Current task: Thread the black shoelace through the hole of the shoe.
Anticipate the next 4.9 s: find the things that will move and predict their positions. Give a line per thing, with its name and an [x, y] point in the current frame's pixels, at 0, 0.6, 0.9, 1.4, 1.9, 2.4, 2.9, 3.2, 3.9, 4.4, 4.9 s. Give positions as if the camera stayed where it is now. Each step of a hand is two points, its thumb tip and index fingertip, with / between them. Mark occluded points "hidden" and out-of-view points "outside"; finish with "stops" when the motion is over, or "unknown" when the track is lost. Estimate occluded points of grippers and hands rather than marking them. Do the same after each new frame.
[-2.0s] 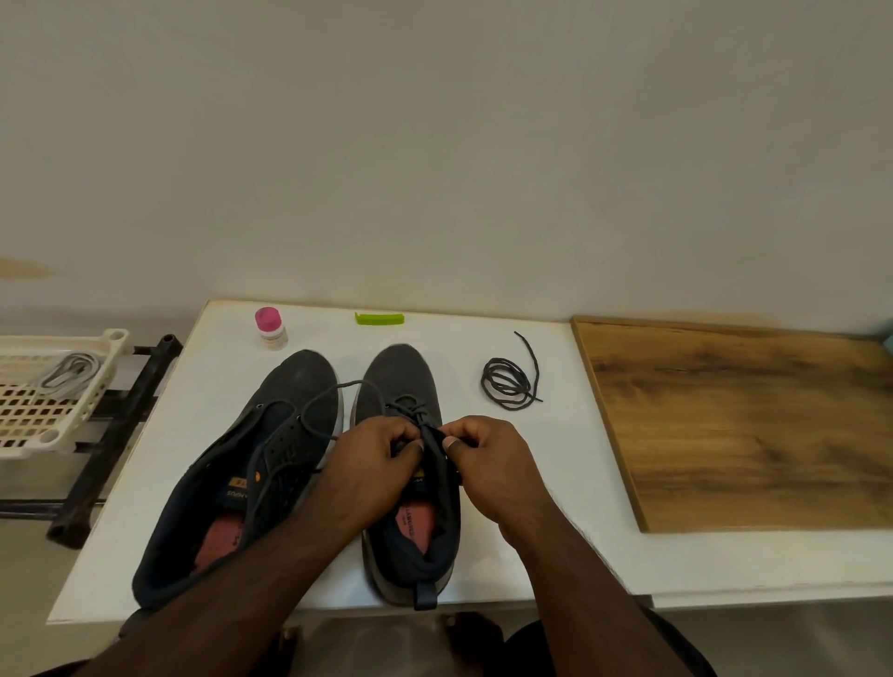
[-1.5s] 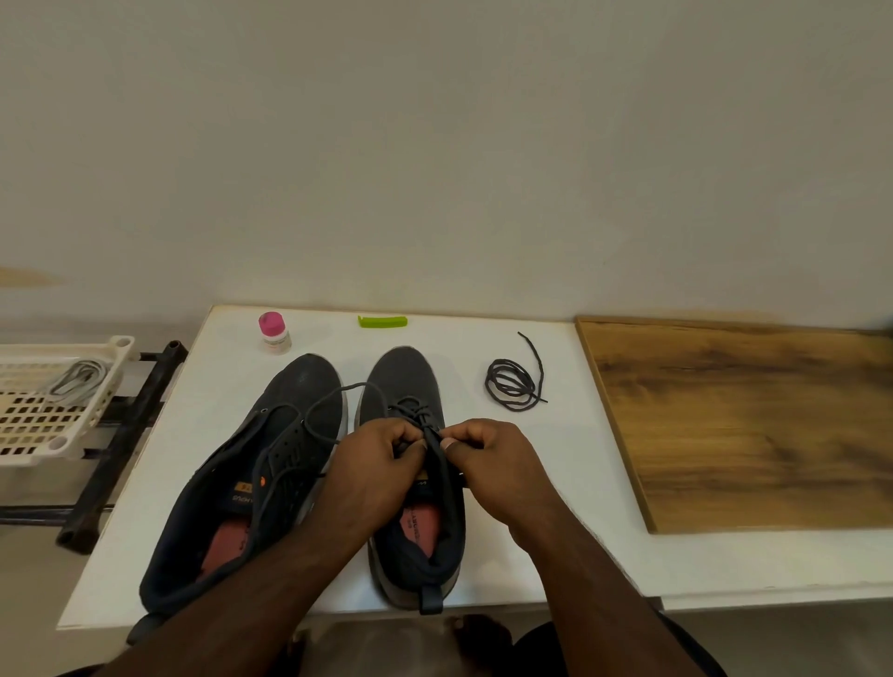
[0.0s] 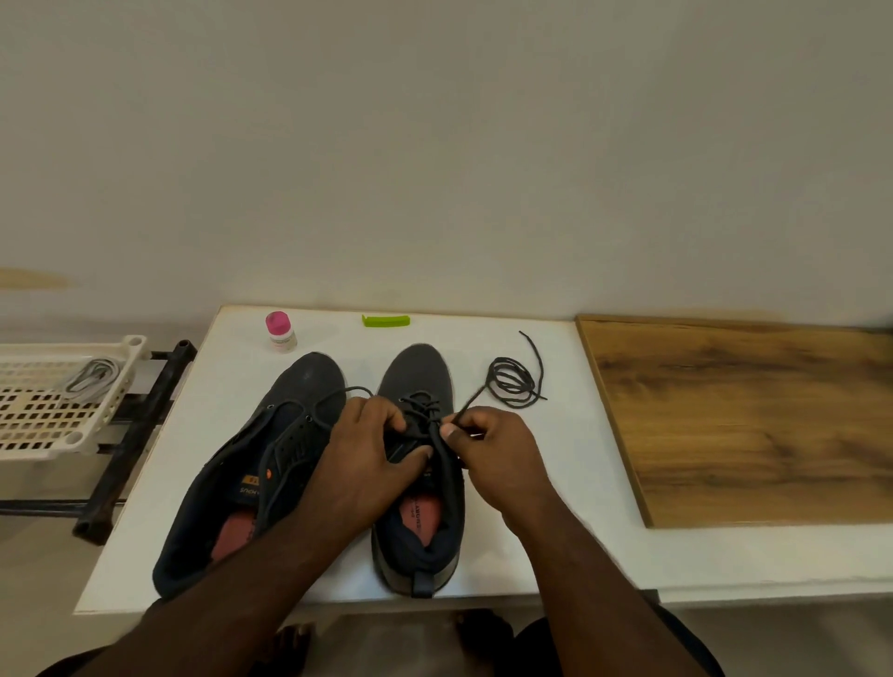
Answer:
black shoelace: [430, 413] [444, 421] [440, 419] [438, 419] [440, 418] [440, 422] [452, 436] [440, 415] [428, 428] [433, 427] [423, 421]
left hand: [425, 455]/[403, 432] [427, 461]/[413, 454] [409, 446]/[401, 450] [403, 451]/[396, 452] [407, 453]/[399, 449] [405, 454]/[400, 448] [398, 443]/[393, 438] [465, 430]/[454, 391] [480, 469]/[480, 462] [478, 476]/[466, 468] [408, 458]/[395, 463]
right hand: [448, 423]/[444, 425] [467, 399]/[461, 408] [452, 423]/[443, 420] [461, 407]/[452, 406] [464, 409]/[467, 393] [478, 410]/[473, 400] [579, 350]/[566, 362] [429, 450]/[452, 470] [442, 410]/[434, 375] [479, 389]/[473, 373] [445, 417]/[439, 415]

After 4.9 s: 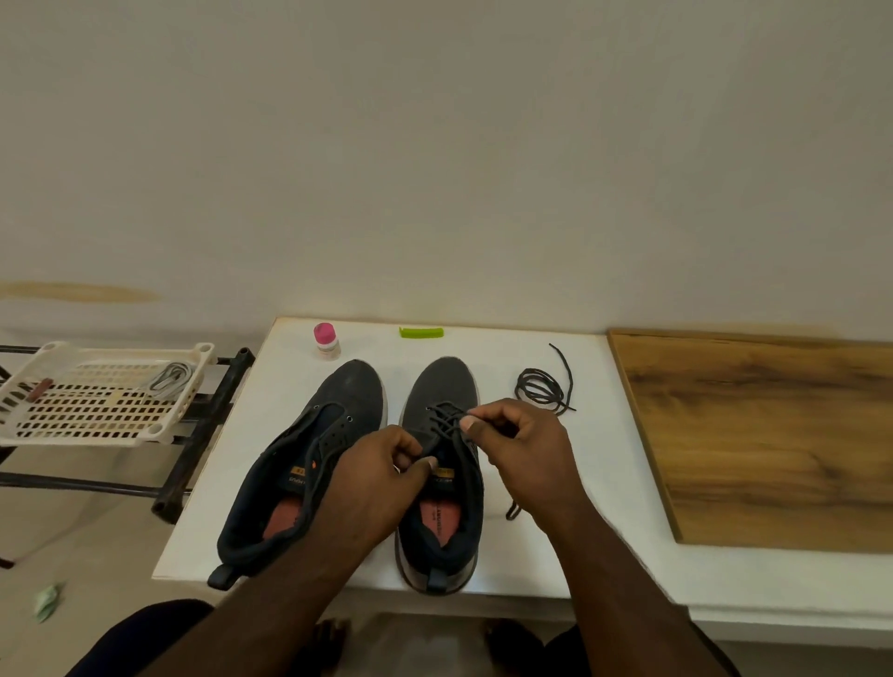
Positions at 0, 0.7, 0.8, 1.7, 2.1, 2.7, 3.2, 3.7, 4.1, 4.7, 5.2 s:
left hand: [435, 457]/[423, 460] [415, 453]/[420, 460] [410, 447]/[417, 455] [342, 413]/[359, 418] [396, 449]/[393, 473] [399, 449]/[400, 461] [385, 458]/[385, 457] [405, 411]/[402, 403] [386, 308]/[386, 268] [419, 437]/[439, 409] [404, 410]/[428, 409]
right hand: [469, 419]/[464, 417] [432, 449]/[430, 460] [433, 447]/[430, 454] [396, 537]/[395, 481] [400, 526]/[397, 485] [403, 516]/[397, 477] [399, 512]/[395, 477] [442, 469]/[464, 449] [451, 464]/[462, 443] [444, 458]/[457, 443] [447, 456]/[458, 440]

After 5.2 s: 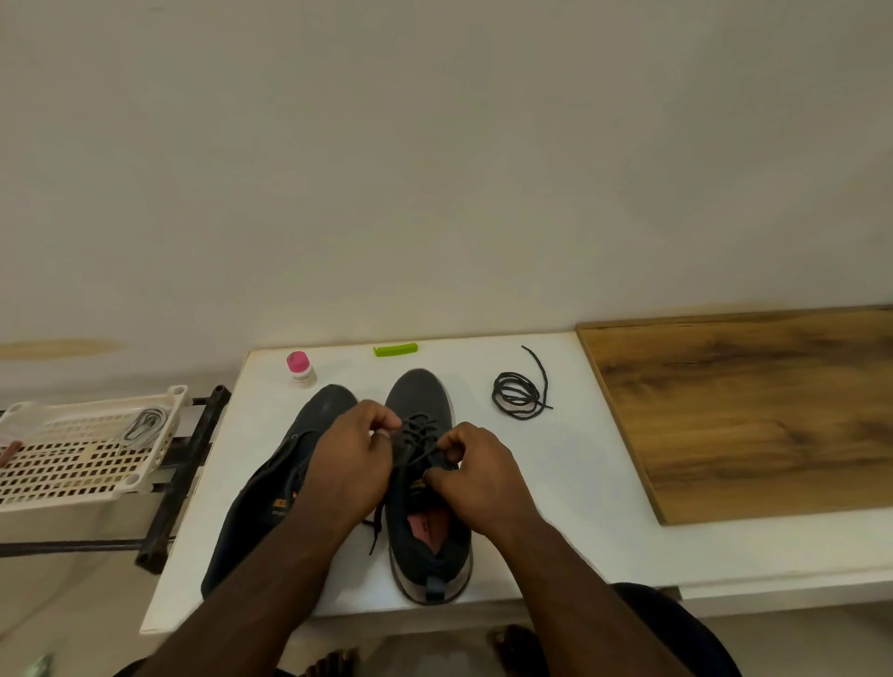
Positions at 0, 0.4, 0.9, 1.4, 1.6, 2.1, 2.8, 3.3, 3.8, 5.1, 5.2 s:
left hand: [379, 429]/[401, 425] [381, 454]/[384, 439] [407, 459]/[418, 454] [415, 474]/[417, 470] [419, 471]/[419, 468] [423, 468]/[425, 463] [429, 465]/[431, 461] [430, 464]/[428, 462] [413, 476]/[411, 449] [384, 469]/[405, 464] [378, 464]/[400, 459]
right hand: [426, 469]/[436, 452] [426, 475]/[437, 455] [431, 473]/[438, 454] [437, 470]/[439, 455] [438, 469]/[439, 457] [449, 466]/[438, 460] [448, 468]/[436, 464] [452, 469]/[433, 455] [508, 397]/[494, 397] [461, 460]/[442, 457] [477, 460]/[454, 454]

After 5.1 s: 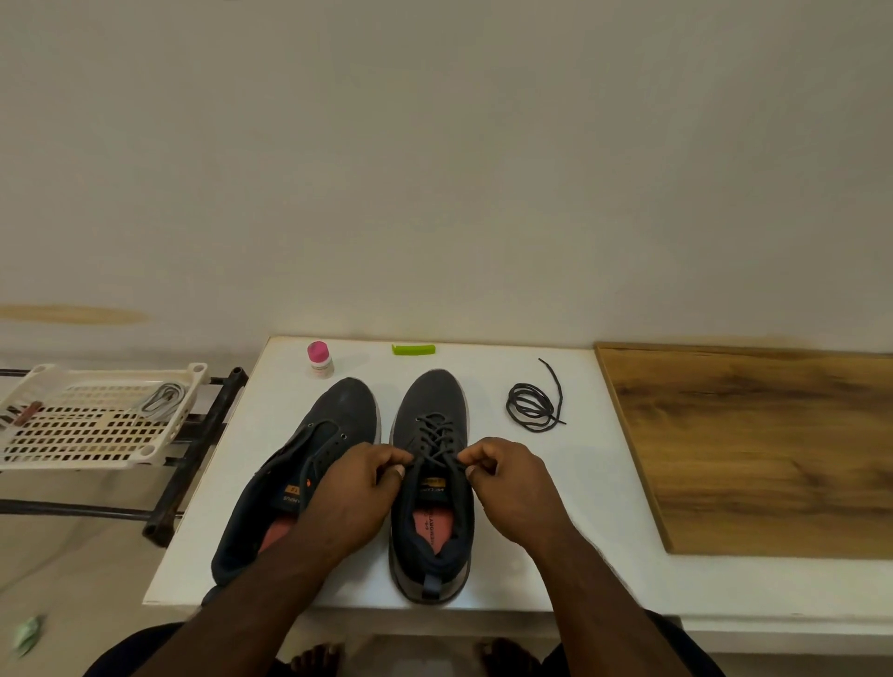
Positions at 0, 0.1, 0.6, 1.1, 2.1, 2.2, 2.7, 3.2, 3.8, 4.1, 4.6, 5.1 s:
black shoelace: [435, 442] [436, 442] [433, 441] [434, 441] [434, 441] [434, 443] [429, 450] [422, 461] [428, 433] [429, 431] [431, 452] [434, 446]
left hand: [397, 466]/[418, 464] [392, 461]/[414, 458] [391, 458]/[418, 451] [410, 459]/[419, 454] [391, 447]/[398, 450] [391, 441]/[398, 444] [389, 369]/[407, 367] [377, 365]/[420, 329] [445, 239]/[465, 233] [466, 229]/[489, 215] [392, 382]/[401, 390] [380, 456]/[383, 432]
right hand: [474, 465]/[456, 461] [490, 467]/[467, 458] [477, 468]/[450, 456] [465, 456]/[447, 452] [469, 441]/[461, 444] [476, 433]/[466, 430] [489, 380]/[459, 366] [481, 314]/[460, 313] [460, 265]/[453, 241] [451, 262]/[457, 255] [473, 421]/[481, 432] [477, 460]/[471, 460]

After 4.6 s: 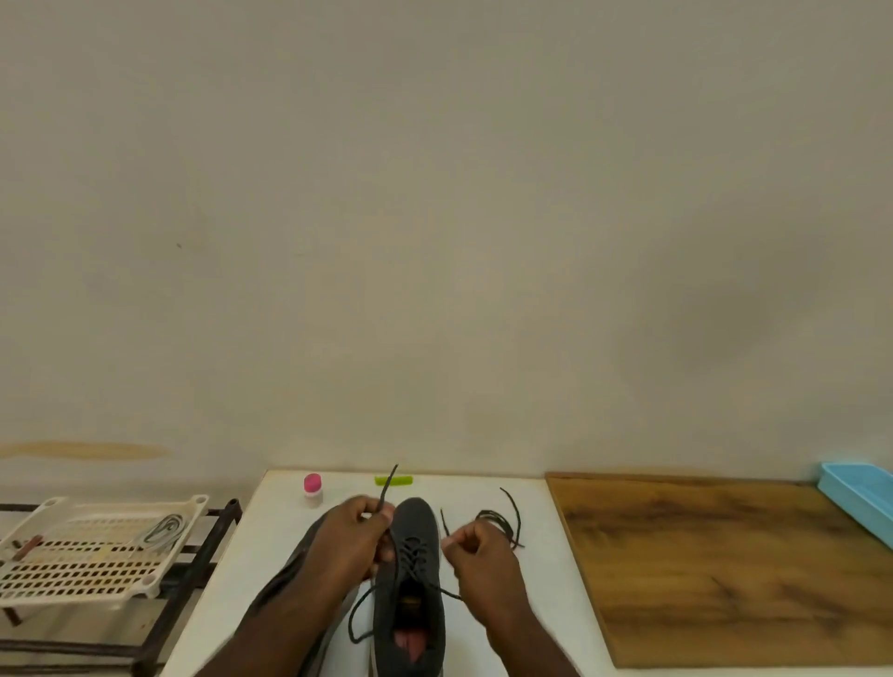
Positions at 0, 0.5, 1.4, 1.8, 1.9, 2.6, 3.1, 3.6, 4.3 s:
dark grey sneaker: [410, 597] [410, 597] [410, 599] [409, 602] [405, 604] outside [259, 599] stops
dark grey sneaker: [293, 586] [293, 586] [293, 586] [297, 617] [297, 621] [303, 540] [374, 582] [402, 616] [402, 615]
black shoelace: [413, 563] [413, 566] [410, 567] [410, 567] [408, 565] outside [271, 571] stops
left hand: [387, 502]/[393, 509] [369, 574]/[371, 553] [377, 540]/[395, 531] [319, 595]/[296, 562] [311, 584]/[284, 561] [267, 495]/[275, 503] [344, 547]/[352, 544] [381, 604]/[378, 570] [391, 558]/[393, 557]
right hand: [446, 535]/[452, 543] [449, 576]/[444, 577] [429, 544]/[424, 531] [421, 562]/[430, 561] [409, 582]/[428, 560] [290, 633]/[308, 612] [428, 553]/[422, 567] [419, 600]/[423, 595] [459, 566]/[469, 553]

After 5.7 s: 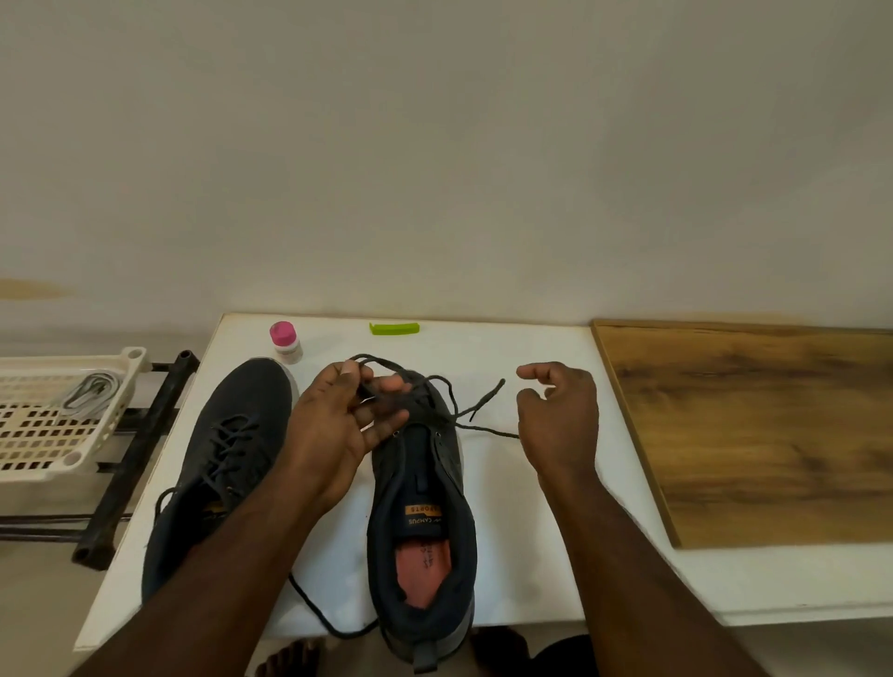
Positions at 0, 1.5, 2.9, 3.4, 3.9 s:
black shoelace: [446, 399] [479, 404] [484, 398] [484, 398] [438, 376]
left hand: [355, 367]/[378, 376] [364, 352]/[394, 368] [396, 391]/[392, 344] [419, 381]/[441, 377] [427, 394]/[426, 390]
right hand: [521, 392]/[516, 368] [559, 357]/[550, 350] [561, 346]/[560, 321] [562, 345]/[563, 322] [437, 389]/[428, 375]

